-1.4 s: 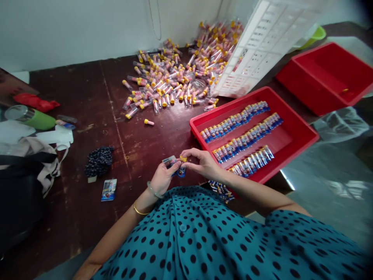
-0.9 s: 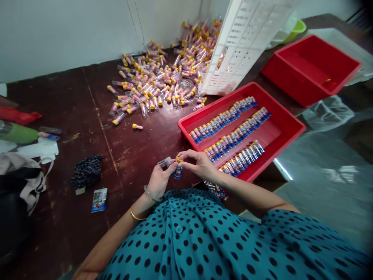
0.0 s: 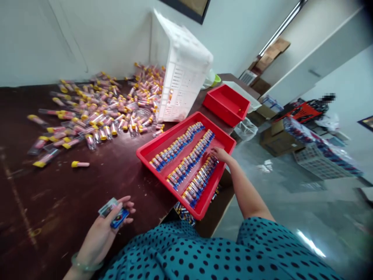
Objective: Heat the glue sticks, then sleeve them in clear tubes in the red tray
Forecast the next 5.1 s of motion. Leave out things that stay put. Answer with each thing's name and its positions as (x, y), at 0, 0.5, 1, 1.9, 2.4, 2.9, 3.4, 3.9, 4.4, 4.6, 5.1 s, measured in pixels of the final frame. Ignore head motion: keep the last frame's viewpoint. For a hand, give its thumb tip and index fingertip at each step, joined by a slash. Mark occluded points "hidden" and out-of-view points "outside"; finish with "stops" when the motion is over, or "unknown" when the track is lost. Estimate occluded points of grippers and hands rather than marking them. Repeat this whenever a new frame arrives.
stack of blue printed sleeves: (114, 212) (78, 227) (9, 269) (59, 241) (83, 231) (91, 221) (87, 224) (106, 215) (114, 210) (121, 202) (128, 204)
pink glue stick with yellow cap: hidden hidden hidden hidden (65, 229) (83, 217) (78, 207) (107, 210) (120, 216) (134, 198) (216, 154)
pink glue stick with yellow cap: hidden hidden hidden hidden hidden hidden hidden hidden (146, 197) (157, 184) (164, 174)
left hand: (128, 204)/(130, 197) (89, 217)/(95, 207) (22, 250)/(43, 241) (77, 227)/(82, 222) (90, 224)/(95, 214) (105, 216)/(107, 210) (109, 219)/(101, 221) (120, 210)/(124, 202) (131, 205)/(131, 197) (132, 198)/(135, 192) (137, 195)/(140, 196)
right hand: (213, 152)/(212, 150) (72, 156)/(65, 158) (29, 155)/(27, 156) (62, 233)/(61, 230) (92, 216)/(91, 217) (102, 208)/(107, 206) (108, 181)/(110, 178) (121, 199)/(124, 197) (132, 207)/(132, 206) (147, 187)/(147, 185) (215, 152)/(216, 148)

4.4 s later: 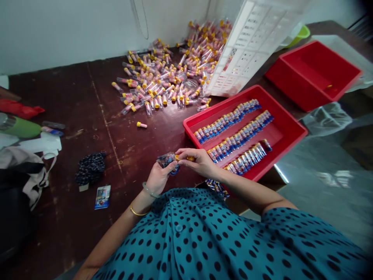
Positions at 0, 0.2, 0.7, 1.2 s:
stack of blue printed sleeves: (166, 161) (171, 156) (174, 160) (177, 156)
pink glue stick with yellow cap: (175, 164) (188, 154) (272, 137) (276, 143)
pink glue stick with yellow cap: (191, 159) (202, 151) (209, 143) (216, 137)
left hand: (179, 161)/(178, 156) (180, 156)/(180, 153) (183, 156)/(183, 157) (187, 154)/(184, 153)
right hand: (180, 163)/(179, 162) (194, 150)/(193, 149) (269, 135)/(274, 130) (217, 138)/(214, 140)

